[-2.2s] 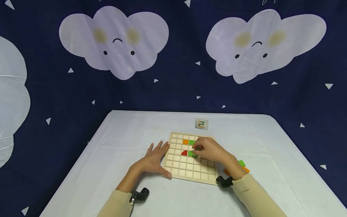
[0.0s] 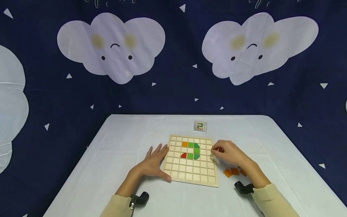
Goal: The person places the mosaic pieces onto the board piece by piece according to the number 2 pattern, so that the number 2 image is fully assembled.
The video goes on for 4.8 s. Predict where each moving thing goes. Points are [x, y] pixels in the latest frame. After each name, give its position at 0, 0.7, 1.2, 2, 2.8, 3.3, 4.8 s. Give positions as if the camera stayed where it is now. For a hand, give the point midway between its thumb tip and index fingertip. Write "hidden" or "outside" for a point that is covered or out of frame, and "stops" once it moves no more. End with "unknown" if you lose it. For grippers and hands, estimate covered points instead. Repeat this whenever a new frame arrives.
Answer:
light green square tile: [240, 165] [240, 165] [240, 165] [240, 163] [237, 161] [228, 157] [207, 154]
right hand: [212, 152] [222, 154] [231, 157] [238, 164] [236, 163] [228, 159] [205, 155]

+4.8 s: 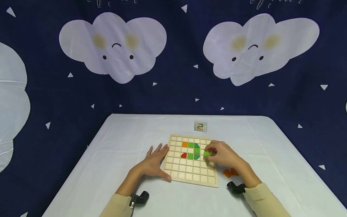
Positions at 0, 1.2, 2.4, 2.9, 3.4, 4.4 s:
light green square tile: [207, 154] [193, 156] [183, 161] stops
right hand: [206, 155] [192, 157] [182, 163] [183, 163] [191, 160] [207, 162]

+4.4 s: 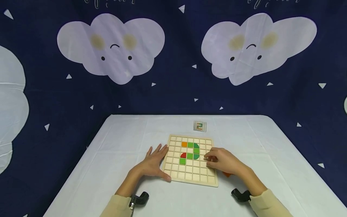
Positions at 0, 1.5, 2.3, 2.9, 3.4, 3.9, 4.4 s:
orange square tile: [227, 174] [227, 172] [225, 168] [214, 163] [205, 162] [196, 163] [189, 165]
right hand: [206, 162] [225, 172] [226, 169] [213, 166] [205, 164] [197, 165] [189, 167]

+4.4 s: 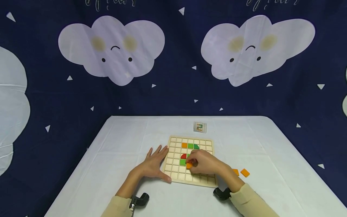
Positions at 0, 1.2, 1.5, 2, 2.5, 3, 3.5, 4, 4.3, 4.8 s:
orange square tile: [189, 166] [182, 169] stops
right hand: [190, 168] [181, 171] [184, 169] [194, 168] [204, 165] [214, 164] [225, 167] [233, 173] [235, 173] [232, 170]

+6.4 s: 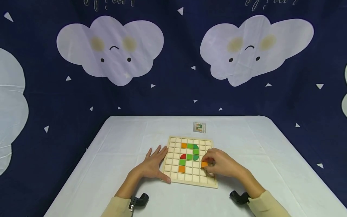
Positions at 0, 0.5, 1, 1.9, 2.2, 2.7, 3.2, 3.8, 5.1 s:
orange square tile: [204, 165] [196, 166] [188, 170] stops
right hand: [204, 166] [196, 169] [188, 172] [189, 171] [194, 168] [205, 166] [214, 165] [228, 164] [243, 173]

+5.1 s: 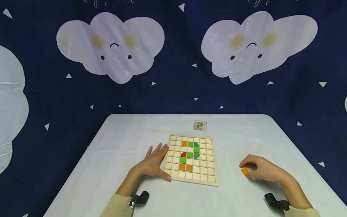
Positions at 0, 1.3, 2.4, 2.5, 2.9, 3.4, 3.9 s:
orange square tile: [245, 171] [237, 164] [225, 161] [224, 162] [218, 162] [213, 164] [206, 165]
right hand: [244, 172] [237, 166] [225, 163] [224, 162] [218, 163] [212, 165] [206, 166]

